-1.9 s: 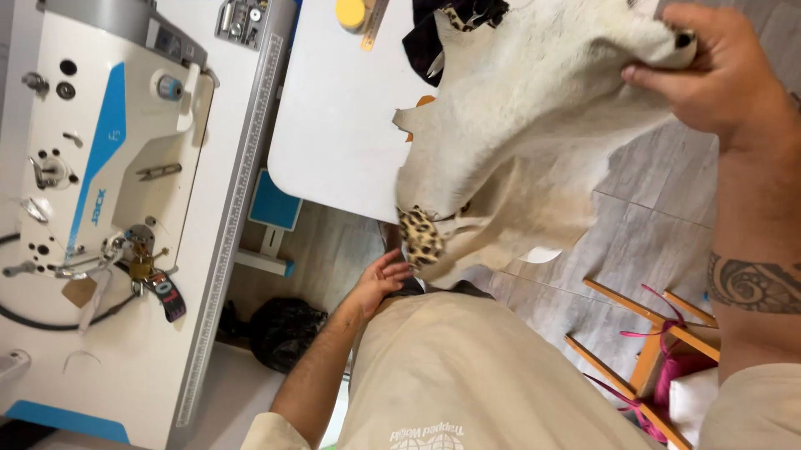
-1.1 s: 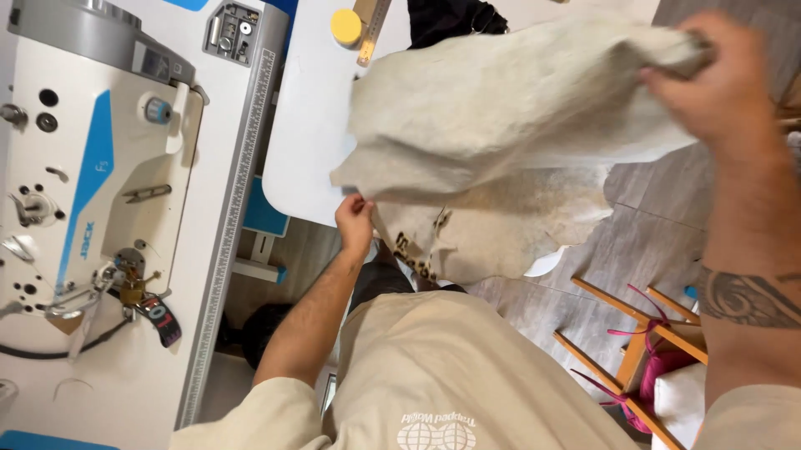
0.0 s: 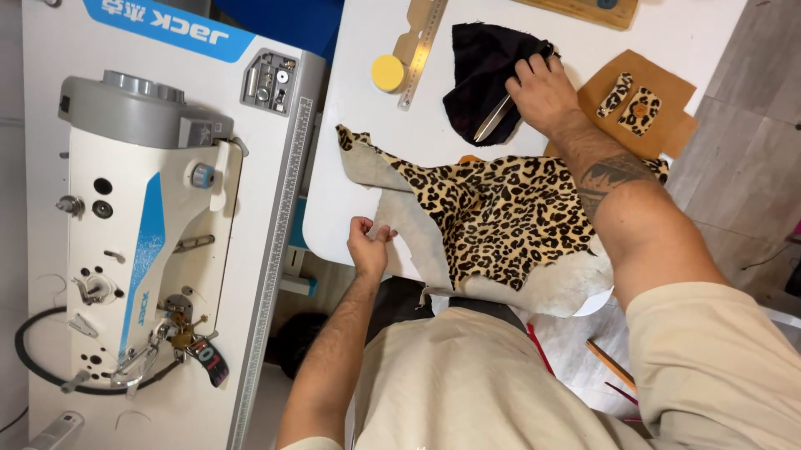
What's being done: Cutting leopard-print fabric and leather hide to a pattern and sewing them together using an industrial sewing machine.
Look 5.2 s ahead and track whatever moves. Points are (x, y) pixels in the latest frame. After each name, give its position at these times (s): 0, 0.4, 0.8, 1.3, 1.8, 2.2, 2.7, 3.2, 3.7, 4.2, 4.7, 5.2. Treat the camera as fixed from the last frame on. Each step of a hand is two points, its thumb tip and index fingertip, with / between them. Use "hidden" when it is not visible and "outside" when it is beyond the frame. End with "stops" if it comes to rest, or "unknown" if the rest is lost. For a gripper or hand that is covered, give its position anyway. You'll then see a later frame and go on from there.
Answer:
leopard-print hide: (488, 225) (491, 224) (507, 216) (483, 232) (491, 245) (502, 185) (495, 179) (486, 198) (489, 207) (501, 195) (491, 181) (491, 180)
large metal scissors: (511, 100) (568, 94) (685, 250) (673, 255) (727, 265) (707, 180) (591, 329) (575, 385) (566, 393) (584, 368) (489, 319) (447, 249)
left hand: (384, 226)/(373, 227) (385, 227)/(371, 224) (447, 235)/(422, 221) (457, 254)/(442, 238) (428, 281)/(427, 254) (423, 158)/(430, 151) (433, 147)/(416, 128) (364, 212)/(349, 199) (367, 236)/(358, 229) (383, 239)/(368, 231) (391, 225)/(384, 223) (382, 224)/(378, 223)
right hand: (525, 92)/(519, 87) (571, 95)/(584, 87) (658, 231)/(664, 237) (652, 227)/(665, 234) (691, 244)/(705, 243) (705, 148)/(703, 154) (567, 317)/(572, 319) (550, 409)/(553, 367) (554, 414)/(551, 379) (587, 388)/(569, 356) (507, 350)/(496, 328) (477, 291)/(463, 259)

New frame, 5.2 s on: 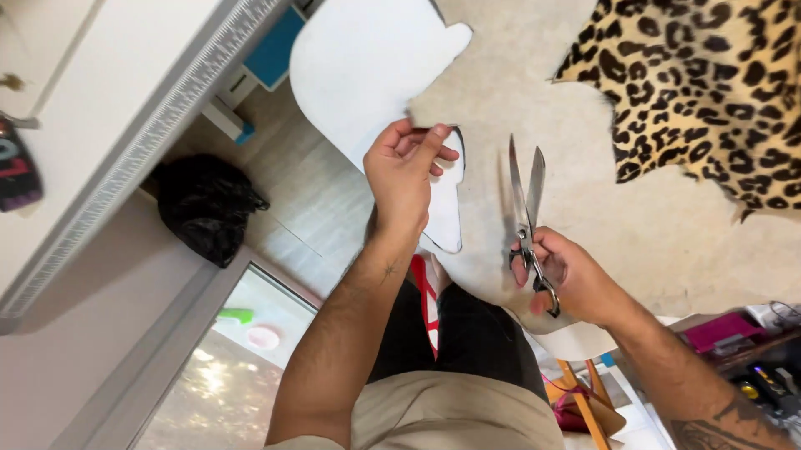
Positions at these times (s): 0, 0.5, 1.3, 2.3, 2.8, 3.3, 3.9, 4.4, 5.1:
leopard-print hide: (607, 162) (610, 168) (611, 154) (608, 136) (608, 126) (596, 122) (596, 113) (580, 117) (579, 186)
large metal scissors: (527, 238) (496, 219) (478, 165) (496, 163) (500, 159) (498, 151) (504, 144) (514, 142) (522, 135)
left hand: (440, 127)/(430, 121) (437, 127)/(429, 121) (436, 133)/(428, 128) (432, 133)/(407, 106) (431, 137)/(405, 108) (428, 136)/(424, 136) (415, 129)/(435, 144) (406, 134)/(422, 160) (411, 139)/(422, 161)
right hand: (520, 317)/(513, 253) (493, 262)/(490, 250) (480, 207)/(480, 195) (500, 200)/(502, 191) (512, 195)/(522, 189) (503, 192)/(509, 182) (511, 185)/(522, 177) (525, 179)/(536, 161) (546, 167)/(540, 137)

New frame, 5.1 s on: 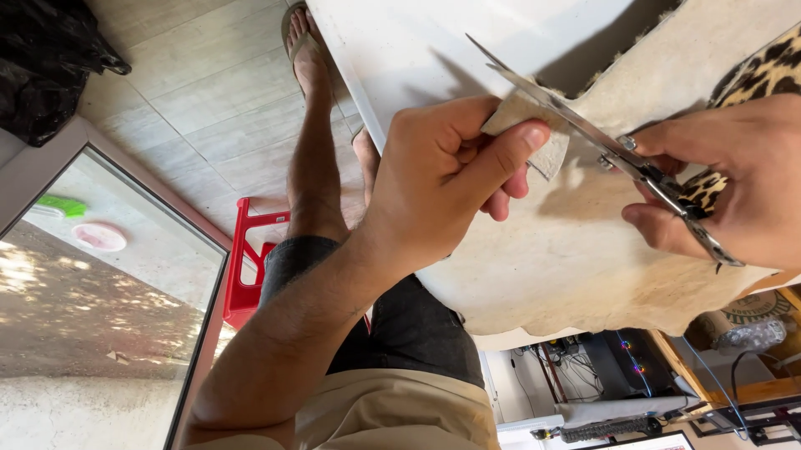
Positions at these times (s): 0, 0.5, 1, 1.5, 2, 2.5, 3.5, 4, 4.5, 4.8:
leopard-print hide: (601, 212) (618, 213) (627, 208) (619, 205) (629, 202) (627, 199) (632, 193) (637, 191) (666, 167) (666, 167)
large metal scissors: (613, 150) (632, 150) (645, 146) (631, 141) (647, 135) (618, 129) (608, 119) (632, 116) (777, 20) (765, 70)
small rounded leopard hide piece: hidden hidden hidden hidden hidden hidden hidden hidden (510, 141) (486, 105)
left hand: (536, 133)/(524, 171) (535, 140)/(507, 184) (513, 138)/(510, 173) (505, 143)/(492, 196) (498, 155)/(468, 210) (494, 149)/(490, 207) (495, 146)/(480, 210) (499, 151)/(461, 212) (498, 143)/(491, 199) (481, 127)/(503, 172)
right hand: (634, 210)/(635, 162) (652, 198)/(650, 149) (664, 197)/(663, 134) (656, 194)/(653, 137) (691, 178)/(699, 154) (658, 179)/(631, 118) (650, 165)/(625, 105) (675, 134)/(671, 125) (712, 101)/(729, 37) (672, 149)/(797, 66)

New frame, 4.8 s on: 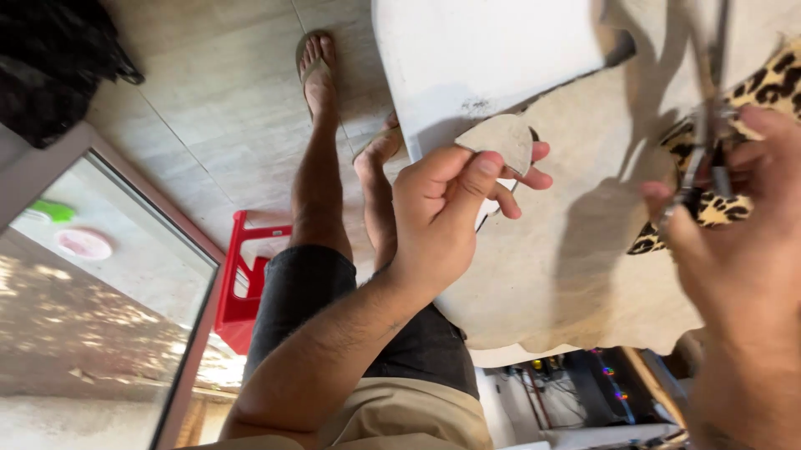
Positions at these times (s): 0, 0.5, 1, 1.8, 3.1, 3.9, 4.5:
large metal scissors: (707, 125) (626, 147) outside outside outside outside outside
small rounded leopard hide piece: (498, 140) (562, 166) outside outside outside outside outside
left hand: (494, 157)/(508, 192) (551, 174)/(542, 209) outside outside outside outside outside
right hand: (640, 182)/(729, 124) (574, 200)/(647, 167) outside/(693, 449) outside outside outside outside

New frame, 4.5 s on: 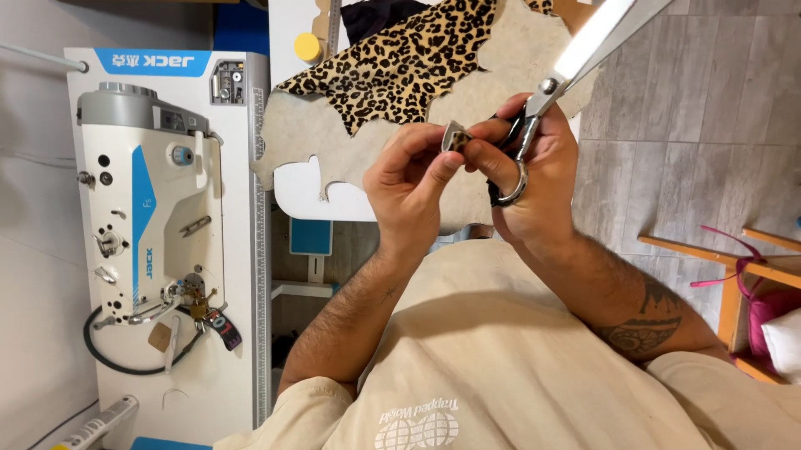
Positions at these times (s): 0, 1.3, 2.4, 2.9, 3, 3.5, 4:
large metal scissors: (548, 90) (557, 108) (473, 183) (473, 183) (473, 184) (461, 187) (423, 191)
small rounded leopard hide piece: (454, 138) (449, 138) (455, 148) (457, 154) (457, 156) (439, 161) (399, 174)
left hand: (456, 149)/(448, 133) (446, 150)/(446, 152) (435, 162)/(434, 160) (438, 167)/(438, 167) (437, 168)/(437, 168) (414, 174)/(413, 176) (359, 193)/(360, 193)
right hand: (469, 141)/(505, 113) (463, 156)/(510, 129) (448, 240)/(452, 212) (452, 236)/(454, 216) (451, 236)/(454, 215) (445, 235)/(448, 223) (407, 240)/(410, 226)

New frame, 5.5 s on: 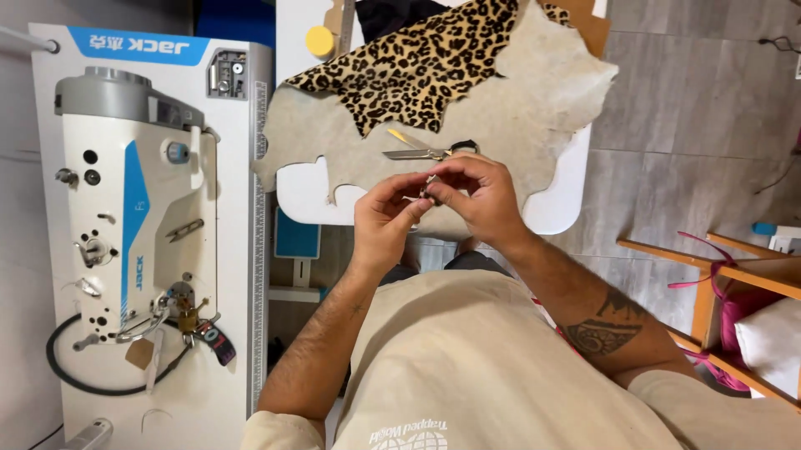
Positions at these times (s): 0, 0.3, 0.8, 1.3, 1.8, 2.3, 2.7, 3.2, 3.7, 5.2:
large metal scissors: (434, 154) (434, 154) (434, 154) (434, 154) (434, 154) (434, 154) (434, 154) (434, 154) (434, 154) (628, 1)
small rounded leopard hide piece: (428, 190) (472, 184) (485, 214) (497, 109) (497, 109) (483, 85) (475, 88) (467, 89) (463, 4) outside
left hand: (430, 200)/(424, 175) (473, 189)/(460, 162) (476, 216)/(471, 205) (418, 258)/(421, 257) (413, 260)/(408, 253) (357, 242)/(356, 236) (346, 244)/(345, 239) (359, 259)/(358, 253) (376, 265)/(373, 259) (418, 133)/(425, 115)
right hand: (426, 187)/(432, 169) (478, 172)/(487, 169) (499, 205)/(503, 203) (509, 144)/(517, 140) (463, 147)/(468, 127) (469, 89)/(476, 85) (464, 95)/(473, 77) (464, 96)/(463, 88) (465, 43)/(469, 31) (598, 27)/(628, 16)

